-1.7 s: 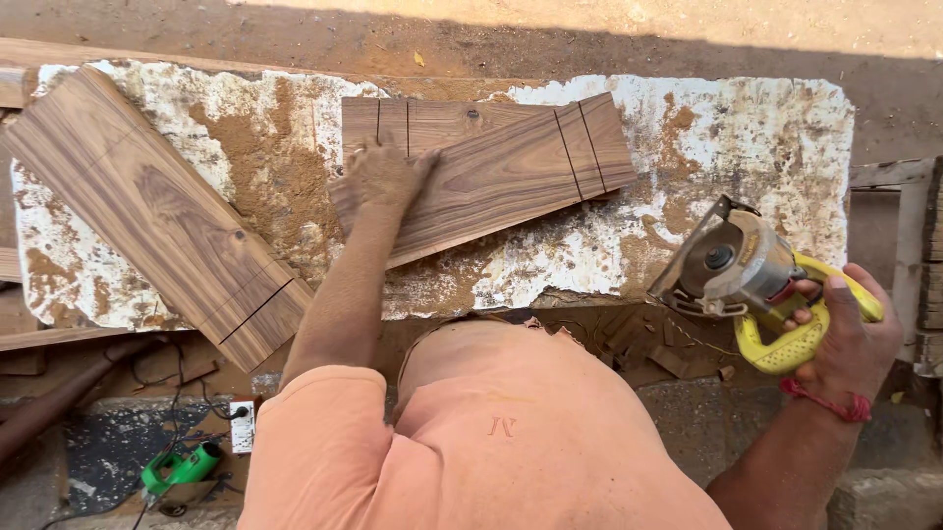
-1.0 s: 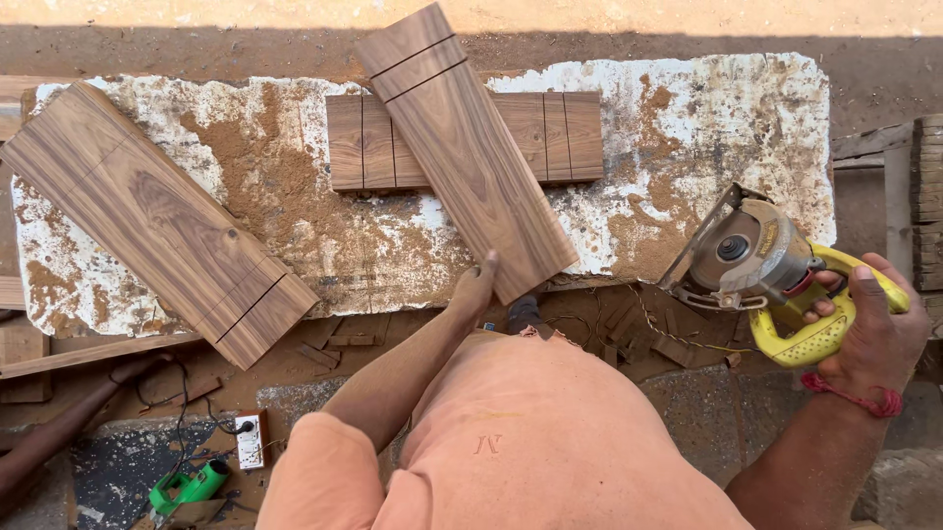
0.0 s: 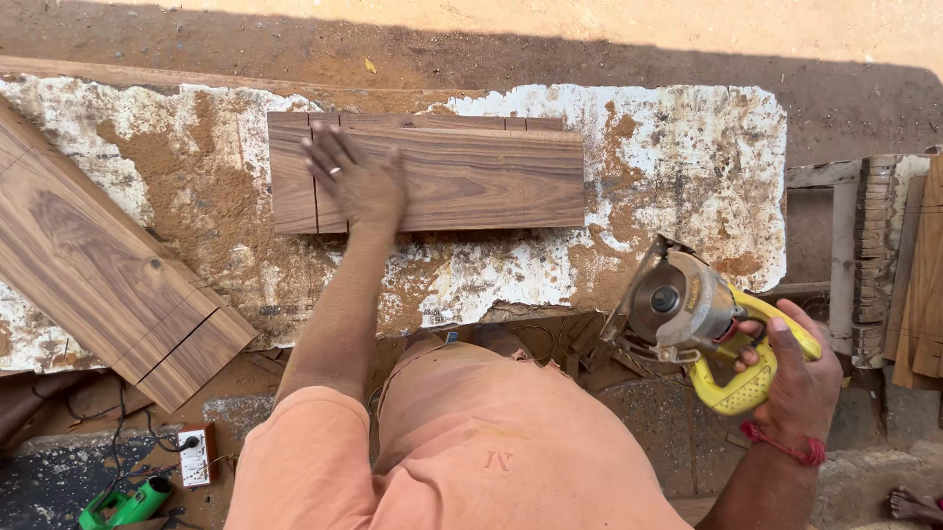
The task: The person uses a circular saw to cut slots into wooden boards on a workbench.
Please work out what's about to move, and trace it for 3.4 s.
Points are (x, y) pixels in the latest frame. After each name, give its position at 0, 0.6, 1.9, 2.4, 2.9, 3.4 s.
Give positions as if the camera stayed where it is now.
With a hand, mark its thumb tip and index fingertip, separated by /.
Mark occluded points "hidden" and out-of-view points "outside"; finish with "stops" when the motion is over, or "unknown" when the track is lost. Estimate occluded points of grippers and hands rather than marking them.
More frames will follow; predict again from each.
yellow circular saw: (698, 319) (702, 289) (577, 222) (573, 212) (567, 208) (566, 202)
wooden board with paired slots: (427, 177) (415, 153) (439, 152) stops
left hand: (391, 143)/(328, 122) (426, 228)/(440, 135) (479, 118)/(439, 117) (477, 111)/(453, 115) stops
right hand: (776, 322)/(782, 301) (769, 287)/(781, 267) (615, 188)/(618, 177) (613, 182)/(615, 171) (609, 178)/(610, 167) (610, 173)/(612, 163)

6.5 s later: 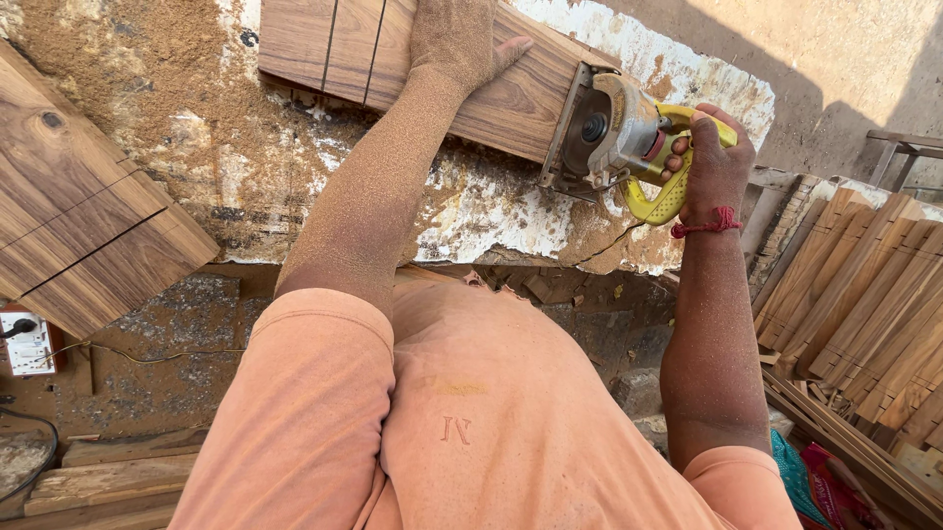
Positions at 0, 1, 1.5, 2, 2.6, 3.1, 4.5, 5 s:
yellow circular saw: (629, 140) (634, 120) (634, 123) (639, 119) (644, 112) (654, 91) (658, 136) (722, 37)
wooden board with paired slots: hidden hidden hidden (439, 75) (443, 81) (442, 80) (457, 34) (463, 42)
right hand: (699, 117)/(697, 105) (707, 95)/(702, 87) (707, 99)/(703, 89) (715, 93)/(709, 85) (721, 86)/(716, 78) (736, 52)/(733, 44) (718, 108)/(722, 100) (803, 27)/(784, 37)

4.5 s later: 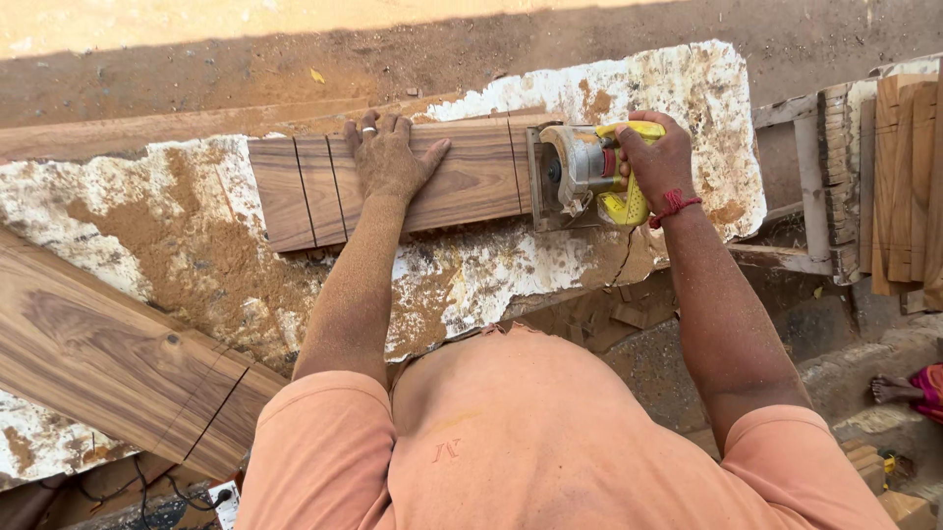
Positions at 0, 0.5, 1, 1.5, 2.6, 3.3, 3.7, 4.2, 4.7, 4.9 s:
yellow circular saw: (586, 172) (620, 61) (631, 140) (667, 160) (657, 149) stops
wooden board with paired slots: (408, 181) (413, 185) (377, 180) (402, 184) (402, 161) (380, 154) (396, 195) (395, 208) (397, 220) (384, 219)
left hand: (451, 146)/(405, 123) (432, 140)/(399, 128) (372, 128)/(334, 114) (434, 197)/(398, 147) (400, 199)/(407, 151) (414, 121)/(371, 94) (435, 209)/(397, 171) (433, 226)/(395, 187) (402, 222)/(369, 191) (374, 231)/(326, 224)
right hand: (622, 130)/(627, 119) (672, 26)/(666, 38) (656, 94)/(640, 96) (691, 186)/(672, 182) (577, 327)/(572, 328) (589, 342)/(579, 337) (594, 366)/(577, 365) (621, 331)/(604, 325) (588, 273)/(578, 278) (577, 256)/(568, 260)

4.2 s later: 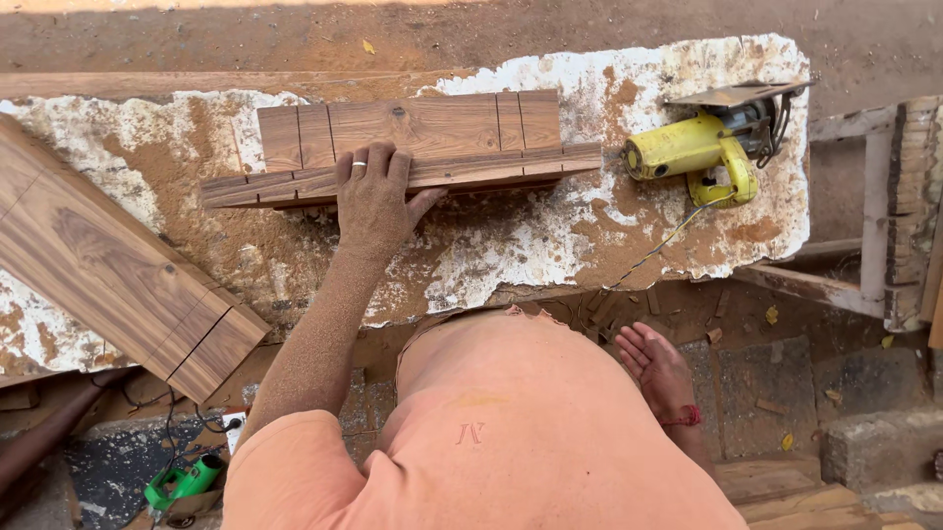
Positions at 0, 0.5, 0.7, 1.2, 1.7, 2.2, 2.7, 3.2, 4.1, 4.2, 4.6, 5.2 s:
wooden board with paired slots: (401, 175) (386, 182) (379, 181) (300, 180) (21, 402) (100, 322) (117, 302) (37, 276) (67, 286) (112, 273) (81, 257) (115, 234)
wooden board with a single slot: (103, 258) (103, 258) (103, 258) (103, 258) (103, 258) (139, 243) (265, 208) (287, 212) (434, 127) (440, 141) (393, 138) (393, 138)
wooden board with a pale rippled edge: hidden hidden hidden hidden (198, 212) (198, 212) (198, 212) (198, 212) (198, 212) (198, 212) (198, 212) (214, 247)
left hand: (439, 197)/(403, 155) (393, 185)/(364, 153) (370, 192)/(330, 183) (272, 246)/(236, 231) (12, 435)/(79, 430) (76, 352)/(82, 364) (82, 313)/(82, 326) (66, 286)/(50, 288) (201, 357)/(197, 386) (193, 365)/(212, 389) (149, 373)/(184, 385) (125, 370)/(144, 372)
right hand: (650, 336)/(634, 327) (617, 268)/(607, 272) (605, 248)/(597, 252) (519, 272)/(516, 272) (238, 277)/(255, 259) (250, 232)/(279, 235) (381, 226)/(400, 210) (374, 242)/(393, 236) (490, 61)/(501, 56) (457, 77)/(462, 73) (354, 235)/(359, 226) (428, 281)/(435, 274)

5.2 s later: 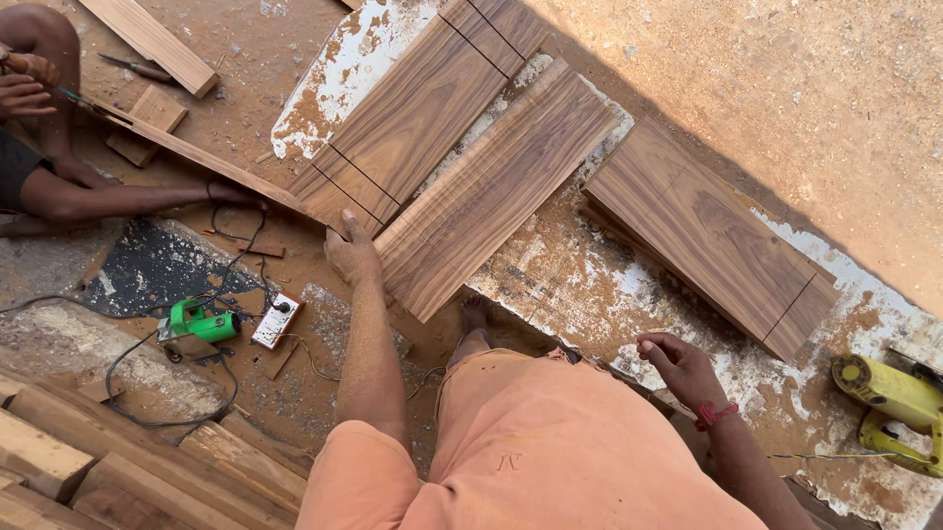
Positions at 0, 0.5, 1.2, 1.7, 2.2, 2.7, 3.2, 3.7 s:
yellow circular saw: (896, 408) (896, 408) (896, 408) (896, 408) (896, 408) (891, 411) outside (899, 430)
wooden board with a single slot: (709, 238) (710, 274) (694, 254) (708, 280) (708, 280) (694, 280) (677, 263) (673, 259)
wooden board with a pale rippled edge: (494, 188) (549, 200) (549, 200) (549, 200) (531, 190) (496, 166) stops
left hand: (347, 213)/(334, 221) (610, 225)/(584, 186) (621, 203)/(575, 184) (407, 244)/(360, 265) (456, 270)/(426, 279) (663, 257)/(631, 216) (700, 333)/(755, 269) (715, 318)/(757, 264)
right hand: (648, 346)/(642, 342) (768, 397)/(782, 397) (777, 326)/(776, 320) (785, 365)/(807, 353) (887, 495)/(875, 487) (855, 443)/(846, 429) outside (925, 423)/(910, 404)

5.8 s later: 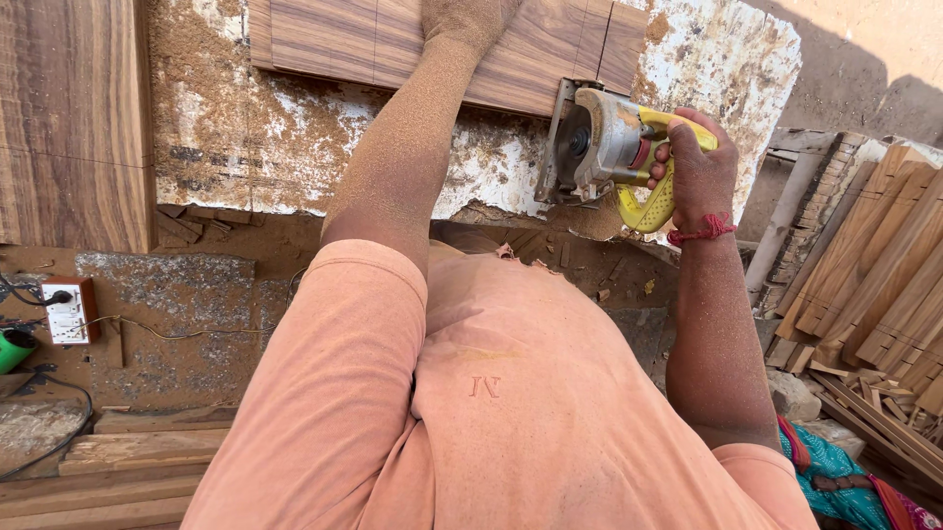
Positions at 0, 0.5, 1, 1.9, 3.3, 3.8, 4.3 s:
yellow circular saw: (611, 153) (612, 147) (611, 142) (614, 133) (617, 118) (618, 111) (621, 105)
wooden board with a single slot: hidden hidden (456, 36) (457, 43) (457, 51) stops
right hand: (674, 123)/(673, 109) (672, 120)/(671, 105) (674, 117)/(674, 101) (677, 103)/(676, 87) (682, 86)/(680, 72) (682, 78)/(680, 66) (685, 67)/(683, 56)

